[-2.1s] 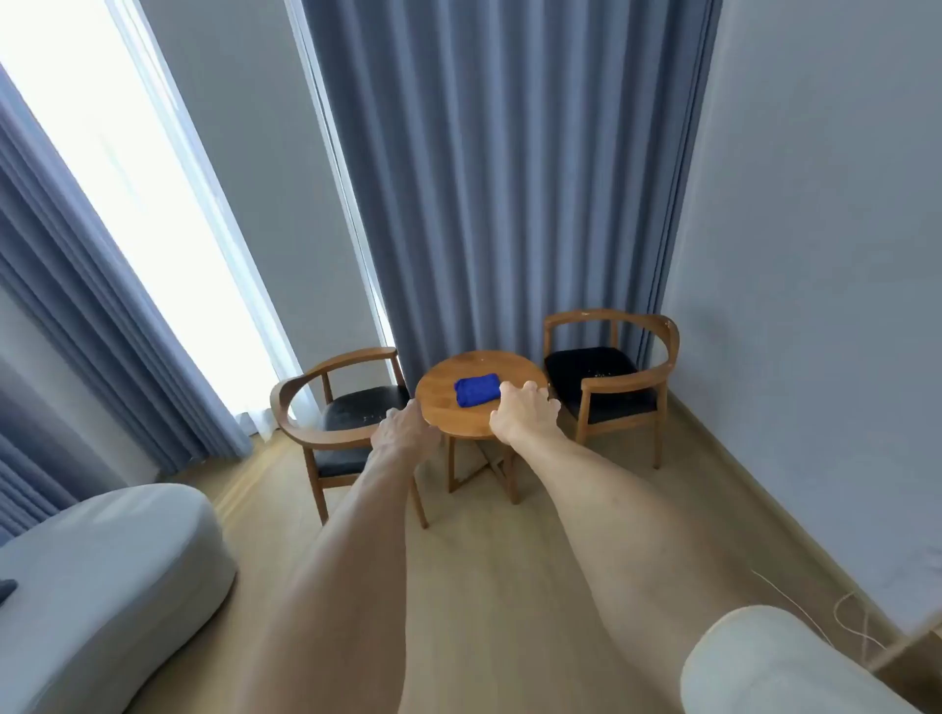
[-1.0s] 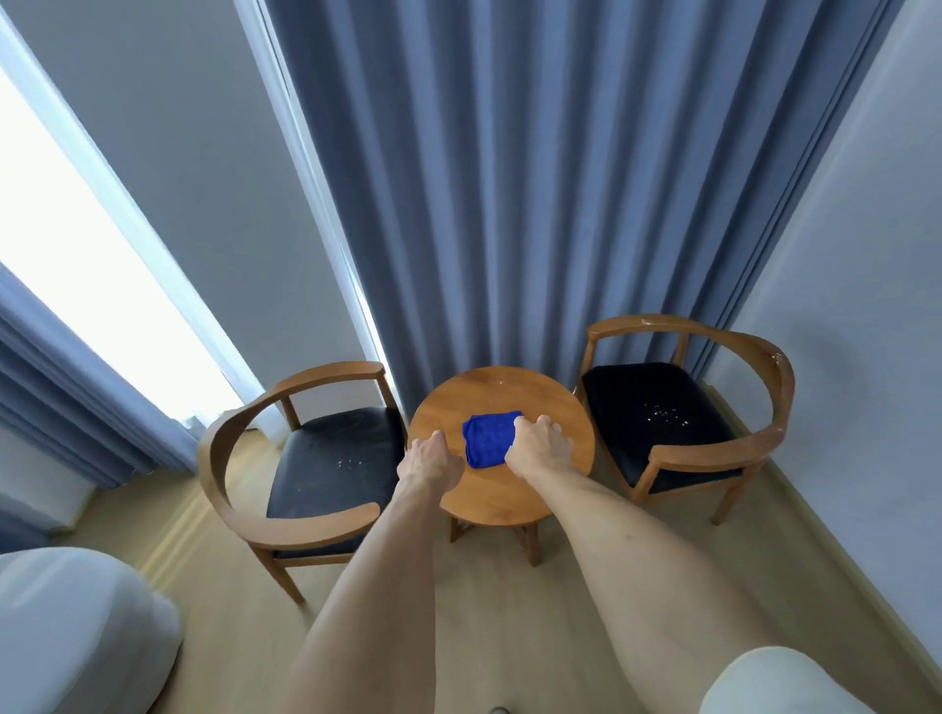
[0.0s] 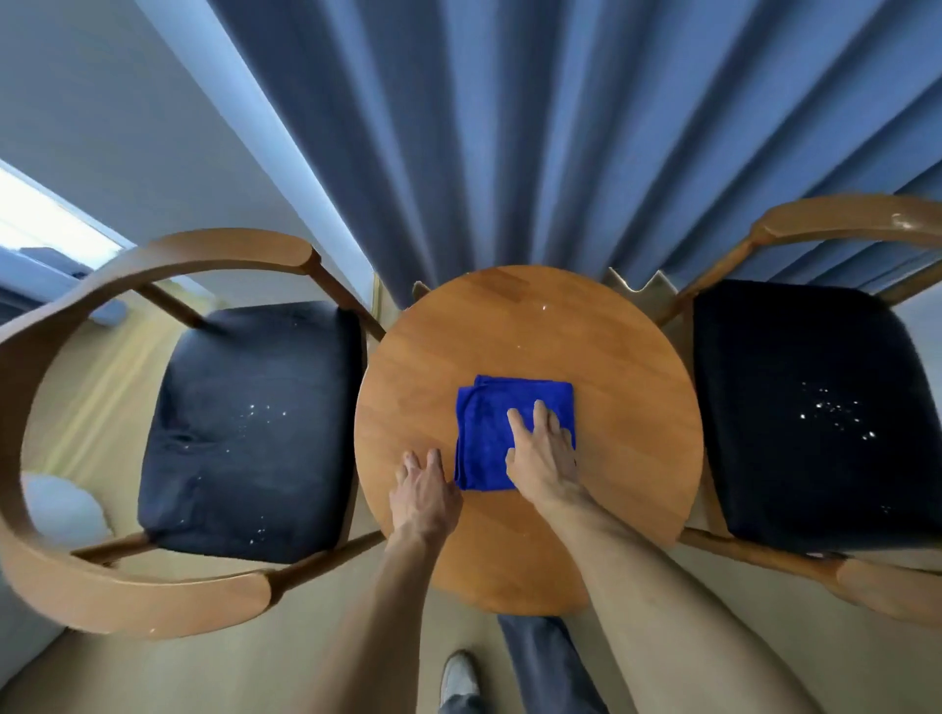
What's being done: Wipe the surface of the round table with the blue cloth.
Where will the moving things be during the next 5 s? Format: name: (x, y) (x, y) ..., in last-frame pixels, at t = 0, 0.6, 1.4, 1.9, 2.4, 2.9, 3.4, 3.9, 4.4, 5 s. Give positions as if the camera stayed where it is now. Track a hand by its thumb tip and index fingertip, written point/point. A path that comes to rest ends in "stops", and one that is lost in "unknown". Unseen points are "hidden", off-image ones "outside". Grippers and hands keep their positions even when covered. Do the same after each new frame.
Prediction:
blue cloth: (514, 433) (516, 435) (515, 357) (513, 288) (599, 320) (630, 381) (621, 407) (646, 360) (653, 383) (644, 512)
left hand: (447, 482)/(432, 448) (440, 384)/(424, 357) (418, 391)/(397, 367) (420, 390)/(398, 364) (423, 389)/(400, 364) (422, 392)/(401, 368) (536, 363)/(528, 334) (532, 365)/(524, 335) (536, 365)/(528, 335) (495, 416)/(489, 386)
right hand: (518, 447)/(518, 408) (504, 422)/(511, 395) (494, 346)/(516, 320) (496, 273)/(518, 257) (590, 301)/(618, 289) (621, 363)/(658, 358) (613, 390)/(647, 382) (646, 341)/(675, 333) (653, 367)/(686, 362) (643, 499)/(683, 502)

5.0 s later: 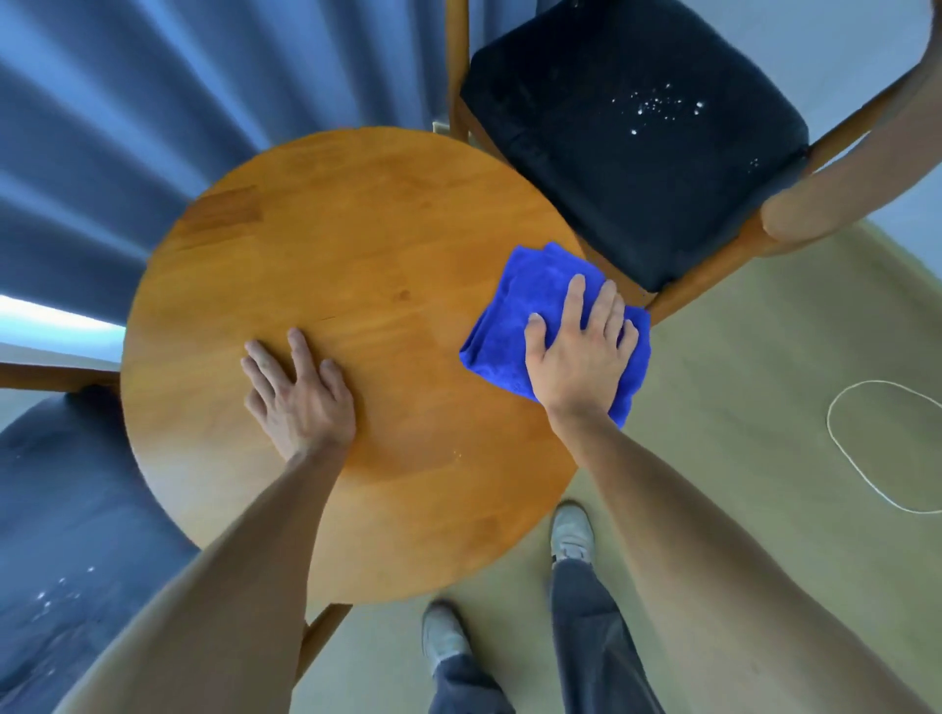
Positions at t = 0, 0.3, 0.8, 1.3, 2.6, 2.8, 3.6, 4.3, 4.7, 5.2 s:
blue cloth: (556, 334) (513, 443) (462, 387) (424, 189) (321, 302) (333, 298) (410, 159) (214, 275) (199, 322) (195, 409)
left hand: (322, 364)/(292, 336) (277, 427)/(247, 398) (279, 356)/(250, 327) (279, 291)/(242, 277) (268, 337)/(235, 307) (348, 317)/(305, 285) (433, 140)/(412, 116) (205, 250)/(173, 238) (189, 299)/(159, 286) (188, 393)/(156, 374)
right hand: (543, 320)/(583, 291) (486, 432)/(531, 394) (431, 378)/(468, 334) (397, 178)/(431, 145) (390, 222)/(392, 176) (459, 249)/(455, 196) (506, 160)/(510, 124) (473, 167)/(469, 132) (389, 227)/(395, 188) (354, 302)/(353, 266)

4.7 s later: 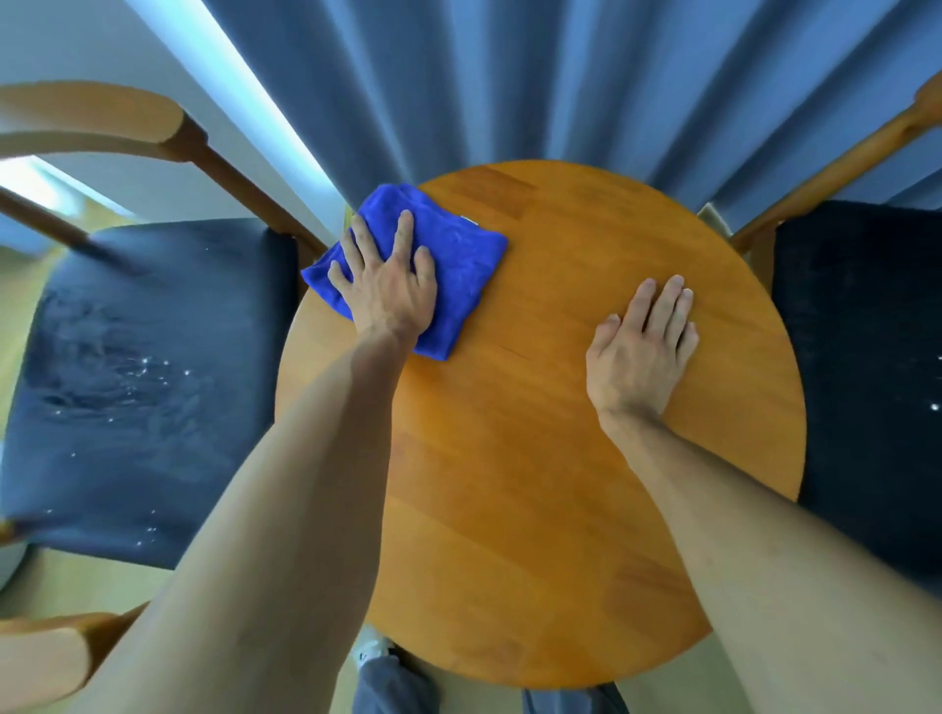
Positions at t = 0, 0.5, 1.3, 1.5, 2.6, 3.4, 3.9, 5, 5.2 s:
blue cloth: (406, 269) (349, 339) (468, 581) (573, 641) (469, 597) (334, 439) (338, 331) (595, 207) (594, 215)
left hand: (416, 250)/(402, 218) (356, 326)/(345, 287) (491, 597)/(491, 529) (602, 660)/(590, 586) (265, 536)/(278, 520) (219, 440)/(233, 430) (325, 334)/(277, 313) (474, 161)/(466, 166) (463, 171)/(450, 189)
right hand: (624, 321)/(658, 290) (539, 361)/(563, 327) (715, 533)/(743, 493) (741, 543)/(770, 497) (431, 598)/(480, 531) (293, 438)/(349, 387) (398, 261)/(423, 244) (611, 189)/(648, 165) (553, 172)/(589, 151)

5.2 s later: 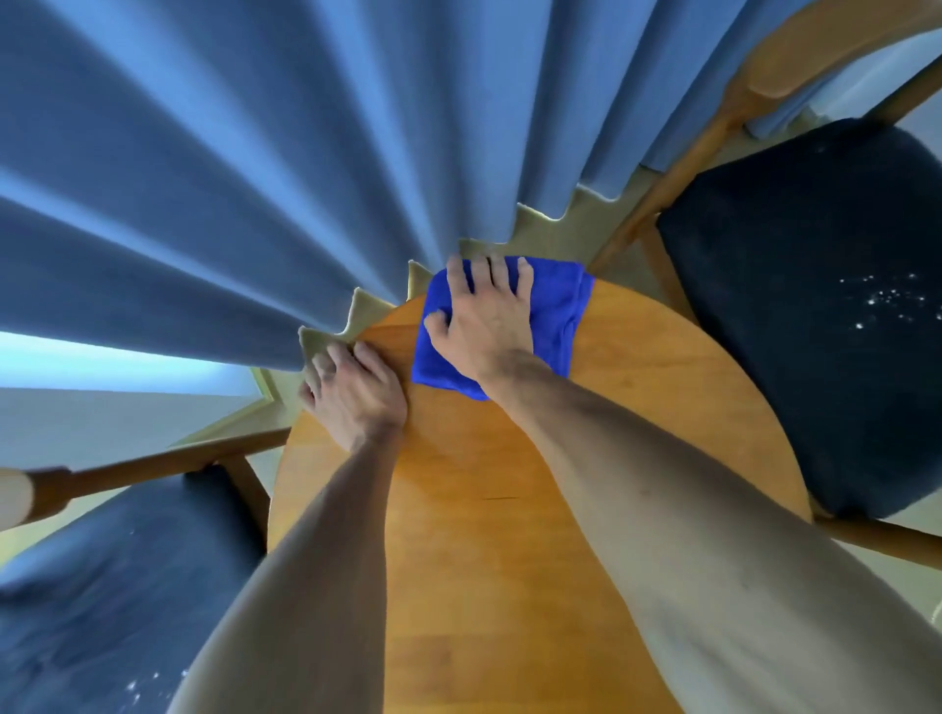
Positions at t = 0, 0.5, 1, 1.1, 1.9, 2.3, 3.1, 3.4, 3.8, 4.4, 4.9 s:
blue cloth: (502, 324) (539, 326) (726, 404) (746, 425) (780, 607) outside outside outside outside outside (355, 655)
left hand: (356, 348)/(350, 359) (394, 358)/(375, 332) (581, 406)/(547, 367) (612, 436)/(568, 396) (611, 599)/(590, 547) outside/(593, 667) outside outside outside outside (304, 653)/(292, 630)
right hand: (444, 307)/(464, 264) (507, 288)/(519, 265) (736, 353)/(743, 330) (761, 377)/(766, 352) (857, 611)/(869, 603) outside outside/(890, 703) outside/(775, 679) outside/(670, 667) (564, 685)/(553, 631) (518, 586)/(523, 536)

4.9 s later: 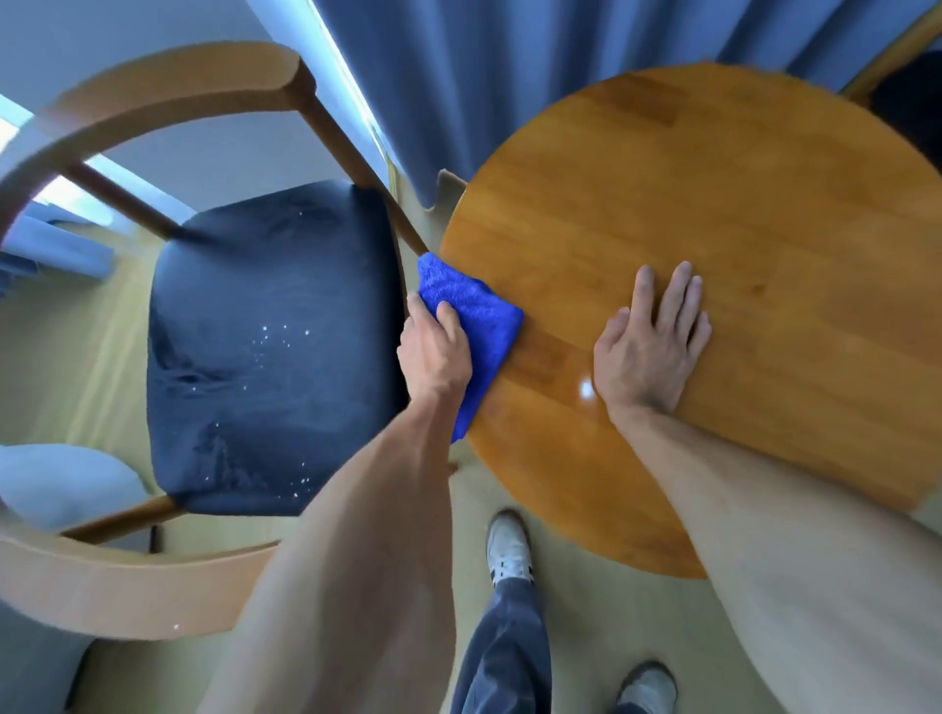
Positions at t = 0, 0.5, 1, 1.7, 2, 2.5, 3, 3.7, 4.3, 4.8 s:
blue cloth: (464, 337) (467, 265) (519, 161) (712, 107) (717, 138) (747, 350) (621, 421) (544, 233) (620, 356) (724, 488)
left hand: (433, 304)/(419, 300) (446, 230)/(436, 240) (538, 124)/(517, 118) (774, 90)/(762, 69) (782, 153)/(769, 117) (818, 393)/(804, 331) (673, 439)/(631, 381) (601, 225)/(548, 192) (681, 385)/(646, 326) (642, 465)/(621, 402)
right hand: (634, 315)/(653, 277) (636, 313)/(651, 278) (801, 147)/(834, 119) (887, 197)/(919, 163) (922, 231)/outside (939, 359)/outside (813, 365)/(828, 323) (798, 349)/(815, 313) (808, 384)/(811, 350) (809, 416)/(829, 381)

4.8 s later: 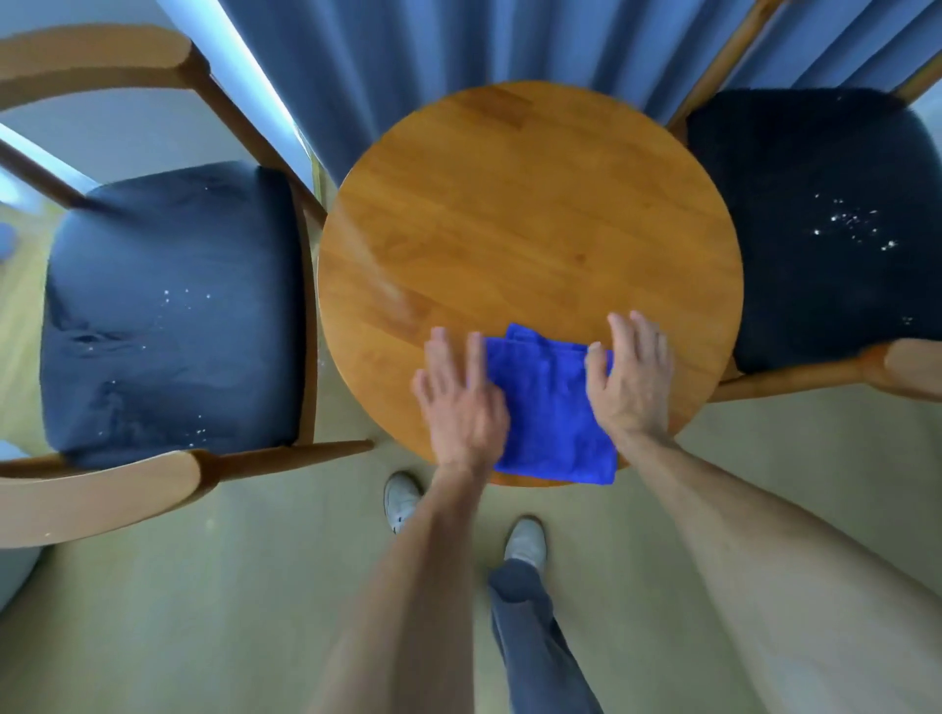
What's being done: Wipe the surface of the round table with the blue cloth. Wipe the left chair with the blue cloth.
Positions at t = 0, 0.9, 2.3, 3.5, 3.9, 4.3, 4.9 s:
blue cloth: (545, 406) (535, 402) (265, 395) (46, 509) outside outside outside
left hand: (483, 391)/(468, 341) (430, 352)/(426, 348) (228, 393)/(270, 388) outside outside outside outside
right hand: (602, 346)/(620, 321) (554, 374)/(606, 362) (258, 353)/(292, 333) (21, 565)/(5, 464) outside outside outside

